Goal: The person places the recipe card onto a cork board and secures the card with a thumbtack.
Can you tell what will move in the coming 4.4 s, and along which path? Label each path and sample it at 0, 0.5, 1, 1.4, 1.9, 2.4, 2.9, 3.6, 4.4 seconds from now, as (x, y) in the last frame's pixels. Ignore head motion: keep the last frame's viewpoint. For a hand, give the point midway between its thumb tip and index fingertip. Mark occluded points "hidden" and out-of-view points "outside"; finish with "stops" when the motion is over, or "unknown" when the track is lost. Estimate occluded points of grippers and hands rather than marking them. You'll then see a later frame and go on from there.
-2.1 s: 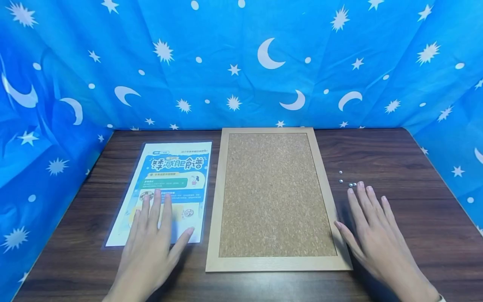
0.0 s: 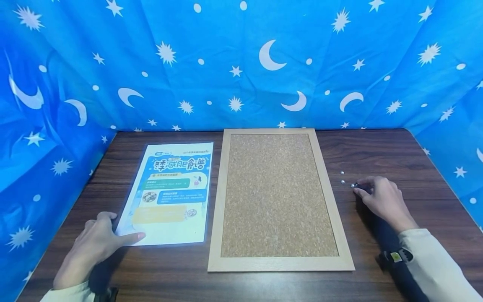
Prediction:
laminated recipe card: (170, 190) (170, 191) (169, 190) (166, 186) (166, 170) (199, 164) (227, 167) (256, 177) (268, 185)
left hand: (119, 224) (118, 226) (111, 219) (104, 210) (108, 201) (140, 192) (169, 190) (203, 197) (218, 209)

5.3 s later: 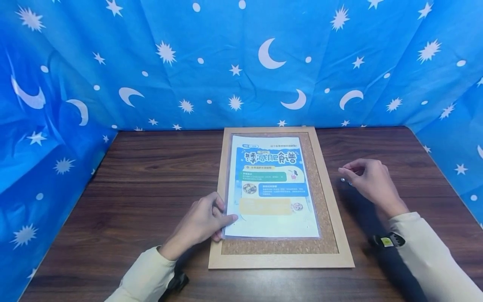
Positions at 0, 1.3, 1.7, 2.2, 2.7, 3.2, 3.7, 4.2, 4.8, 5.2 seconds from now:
silver thumbtack: (340, 170) (275, 155) (252, 154) (240, 150) stops
left hand: (221, 213) (223, 210) (223, 209) (224, 210) (225, 206) (235, 215) stops
right hand: (329, 170) (265, 157) (242, 155) (231, 148) stops

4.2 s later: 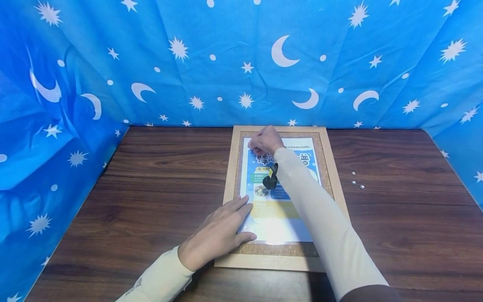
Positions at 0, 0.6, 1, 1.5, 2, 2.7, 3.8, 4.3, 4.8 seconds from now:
silver thumbtack: (353, 173) (353, 173) (353, 173) (353, 173) (353, 173) (353, 173) (352, 173) (344, 166) (332, 167)
right hand: (239, 145) (242, 146) (241, 146) (249, 157) (292, 170) (343, 172) (339, 172) (333, 166) (321, 167)

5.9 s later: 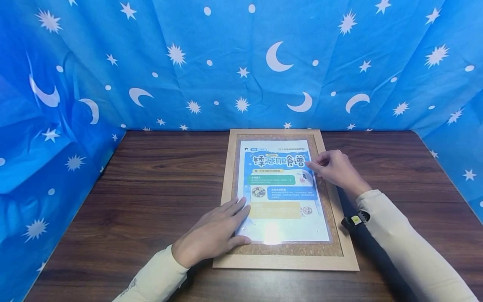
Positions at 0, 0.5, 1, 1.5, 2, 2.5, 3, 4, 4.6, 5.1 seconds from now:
silver thumbtack: (306, 164) (307, 161) (305, 157) (302, 153) (306, 148) (305, 145) (302, 144) stops
right hand: (299, 167) (296, 163) (294, 158) (292, 155) (295, 147) stops

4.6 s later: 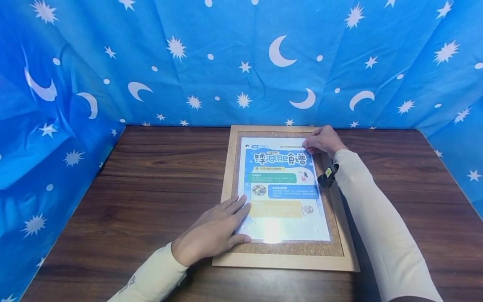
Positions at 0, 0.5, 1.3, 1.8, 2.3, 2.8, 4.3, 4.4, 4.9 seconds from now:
silver thumbtack: hidden hidden hidden hidden (350, 182) (349, 183) (313, 181) (307, 185) (280, 197)
right hand: (293, 143) (294, 143) (294, 143) (304, 142) (327, 160) (337, 178) (302, 181) (296, 184) (269, 195)

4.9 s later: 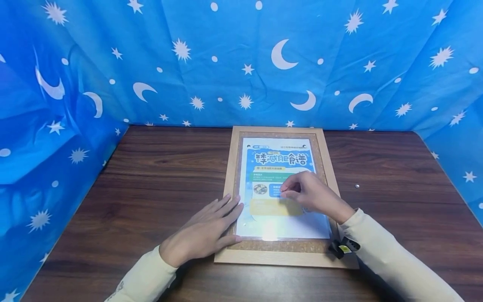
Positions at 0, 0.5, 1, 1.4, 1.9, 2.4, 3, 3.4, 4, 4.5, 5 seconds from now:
silver thumbtack: (281, 195) (261, 205) (252, 215) (249, 221) (246, 222) stops
right hand: (270, 193) (252, 207) (244, 215) (240, 218) stops

